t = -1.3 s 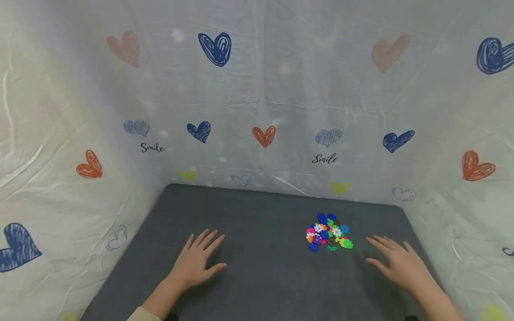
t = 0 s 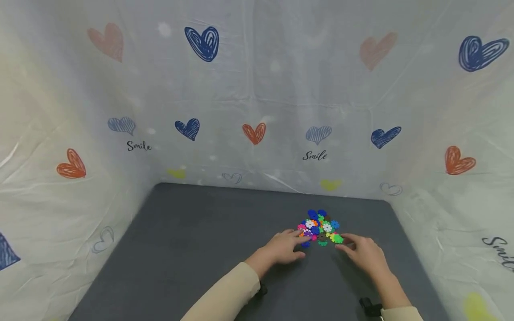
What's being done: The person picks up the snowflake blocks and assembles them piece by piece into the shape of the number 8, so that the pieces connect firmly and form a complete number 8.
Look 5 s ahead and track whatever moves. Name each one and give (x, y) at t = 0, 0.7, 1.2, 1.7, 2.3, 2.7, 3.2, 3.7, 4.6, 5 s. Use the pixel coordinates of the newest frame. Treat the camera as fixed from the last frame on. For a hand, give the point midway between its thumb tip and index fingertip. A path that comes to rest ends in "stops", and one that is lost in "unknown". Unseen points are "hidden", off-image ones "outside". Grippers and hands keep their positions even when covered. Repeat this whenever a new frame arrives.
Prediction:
white snowflake block: (302, 228) hidden hidden (287, 232) (278, 240) (278, 242) (278, 242) (280, 245) stops
brown snowflake block: (323, 237) hidden hidden hidden (291, 241) (286, 241) (287, 240) (285, 242) (289, 245) (291, 244)
left hand: (306, 246) (306, 241) (300, 242) (285, 233) (276, 241) (276, 242) (277, 242) (278, 245) stops
right hand: (336, 242) (323, 234) (322, 238) (320, 237) (292, 243) (288, 243) stops

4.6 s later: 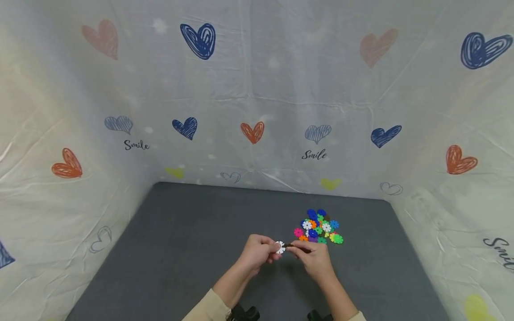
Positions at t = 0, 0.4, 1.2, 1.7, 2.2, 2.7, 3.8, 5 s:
brown snowflake block: (288, 245) (290, 244) (277, 237) (279, 239) (277, 239) (278, 239) stops
blue snowflake block: (304, 247) (304, 247) (304, 247) (303, 250) (300, 247) (290, 240) stops
right hand: (286, 248) (287, 246) (304, 242) (302, 252) (299, 246) (288, 236) stops

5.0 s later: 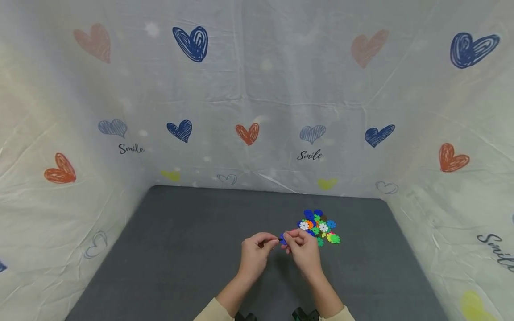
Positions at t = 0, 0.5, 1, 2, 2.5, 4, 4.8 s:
white snowflake block: hidden (273, 250) (266, 254) (265, 254) (265, 255) (262, 252) (266, 255)
brown snowflake block: (278, 239) (278, 245) (270, 248) (270, 247) (270, 248) (267, 245) (270, 249)
blue snowflake block: (284, 239) (283, 239) (275, 241) (275, 241) (275, 241) (272, 238) (276, 242)
dark green snowflake block: (320, 242) hidden hidden (319, 243) (319, 245) (281, 237) (283, 239)
right hand: (282, 236) (286, 237) (296, 230) (318, 245) (317, 247) (281, 240) (282, 240)

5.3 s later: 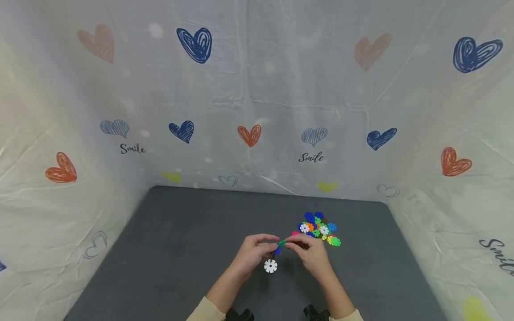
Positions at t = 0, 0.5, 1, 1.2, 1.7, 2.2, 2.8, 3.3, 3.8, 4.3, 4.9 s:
light green snowflake block: (336, 242) (335, 241) (335, 240) (335, 240) (334, 244) (323, 236) (293, 236) (283, 236) (283, 241) stops
right hand: (285, 244) (311, 236) (335, 238) (335, 240) (334, 245) (321, 236) (292, 234) (282, 234) stops

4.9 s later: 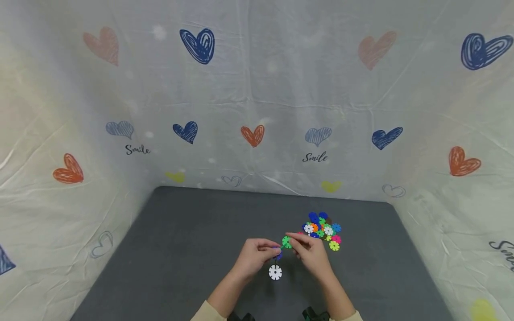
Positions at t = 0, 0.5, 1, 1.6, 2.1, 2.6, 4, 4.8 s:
blue snowflake block: (278, 255) (276, 261) (268, 256) stops
dark green snowflake block: (282, 248) (279, 252) (271, 249) stops
light green snowflake block: (287, 243) (284, 245) (276, 241) (276, 240) (276, 241) (276, 242) stops
yellow snowflake block: (334, 245) (334, 245) (334, 245) (334, 244) (333, 245) (324, 237) (286, 241) (288, 241)
left hand: (279, 249) (280, 246) (272, 243) (272, 241) (273, 242) stops
right hand: (286, 238) (285, 242) (309, 235) (335, 246) (334, 249) (324, 238) (286, 243) (287, 243)

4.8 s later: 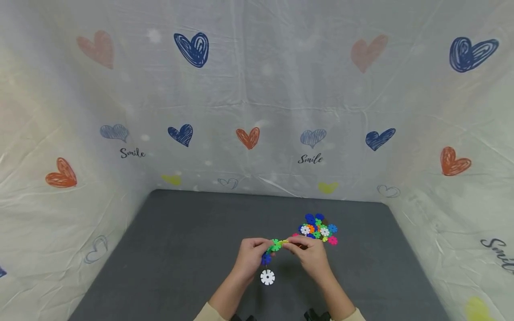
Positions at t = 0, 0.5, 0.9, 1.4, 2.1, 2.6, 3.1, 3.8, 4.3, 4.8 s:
white snowflake block: (267, 277) (264, 277) (262, 277) (267, 277) (260, 277) (259, 278) (258, 279) (260, 281) (275, 289) (281, 297)
brown snowflake block: (267, 268) (264, 268) (262, 268) (264, 268) (260, 268) (259, 269) (258, 270) (260, 272) (271, 280) (275, 288)
blue snowflake block: (266, 259) (263, 259) (262, 259) (263, 259) (261, 259) (261, 260) (260, 260) (262, 263) (267, 270) (269, 278)
dark green snowflake block: (271, 251) (266, 251) (265, 251) (265, 251) (262, 251) (262, 252) (263, 252) (265, 255) (269, 261) (269, 268)
light green snowflake block: (276, 244) (270, 244) (270, 244) (269, 244) (266, 245) (267, 246) (267, 245) (269, 248) (272, 253) (270, 259)
yellow snowflake block: (284, 243) (277, 241) (277, 240) (275, 239) (273, 240) (274, 242) (274, 241) (275, 244) (277, 247) (274, 251)
pink snowflake block: (333, 241) (333, 241) (333, 240) (333, 240) (330, 242) (306, 238) (286, 238) (282, 241) (280, 242) (278, 246)
right hand: (283, 244) (285, 244) (316, 237) (331, 239) (327, 242) (301, 237) (285, 234) (280, 239) stops

